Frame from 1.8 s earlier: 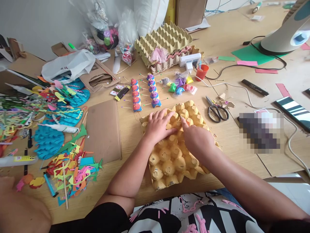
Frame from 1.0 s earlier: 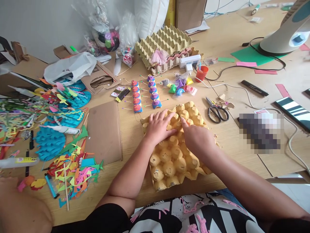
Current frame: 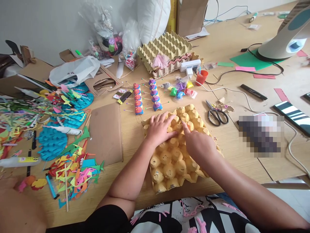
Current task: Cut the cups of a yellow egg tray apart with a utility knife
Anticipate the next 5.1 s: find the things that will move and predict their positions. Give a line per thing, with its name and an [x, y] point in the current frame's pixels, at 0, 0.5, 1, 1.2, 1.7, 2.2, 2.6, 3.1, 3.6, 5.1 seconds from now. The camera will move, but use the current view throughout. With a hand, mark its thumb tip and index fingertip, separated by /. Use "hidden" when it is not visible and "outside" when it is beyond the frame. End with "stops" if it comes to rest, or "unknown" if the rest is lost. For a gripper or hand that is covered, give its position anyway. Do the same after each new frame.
right hand: [193, 139]/[184, 122] [195, 140]/[185, 123] [196, 140]/[188, 124] [196, 141]/[189, 125] [199, 144]/[189, 128] [195, 139]/[189, 124] [197, 142]/[187, 125] [196, 140]/[187, 124] [196, 141]/[187, 125] [193, 138]/[185, 123]

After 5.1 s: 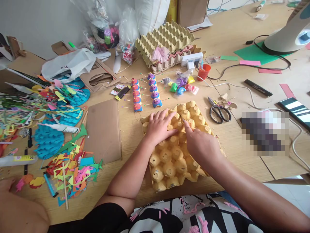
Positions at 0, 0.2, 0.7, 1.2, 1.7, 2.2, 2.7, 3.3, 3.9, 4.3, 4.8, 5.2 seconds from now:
utility knife: [186, 123] [185, 123] [185, 123] [186, 122] [186, 123] [186, 124] [185, 122] [194, 132] [190, 133] [189, 133] [187, 130] [188, 130]
right hand: [194, 136]/[185, 120] [194, 137]/[185, 121] [193, 136]/[185, 121] [194, 137]/[185, 120] [194, 137]/[185, 121] [196, 138]/[186, 121] [192, 137]/[184, 121] [200, 142]/[195, 125] [199, 151]/[190, 132] stops

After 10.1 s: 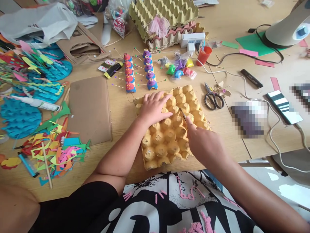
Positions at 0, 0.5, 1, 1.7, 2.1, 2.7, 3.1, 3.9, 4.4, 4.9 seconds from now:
utility knife: [185, 117] [183, 115] [183, 114] [183, 113] [185, 116] [188, 124] [188, 126] [186, 126] [187, 125] [189, 128]
right hand: [192, 131]/[186, 115] [193, 131]/[186, 114] [192, 132]/[185, 114] [191, 129]/[186, 114] [193, 131]/[188, 116] [199, 142]/[191, 125] [202, 146]/[191, 126] [199, 147]/[188, 127] [199, 146]/[189, 126] [201, 147]/[191, 128]

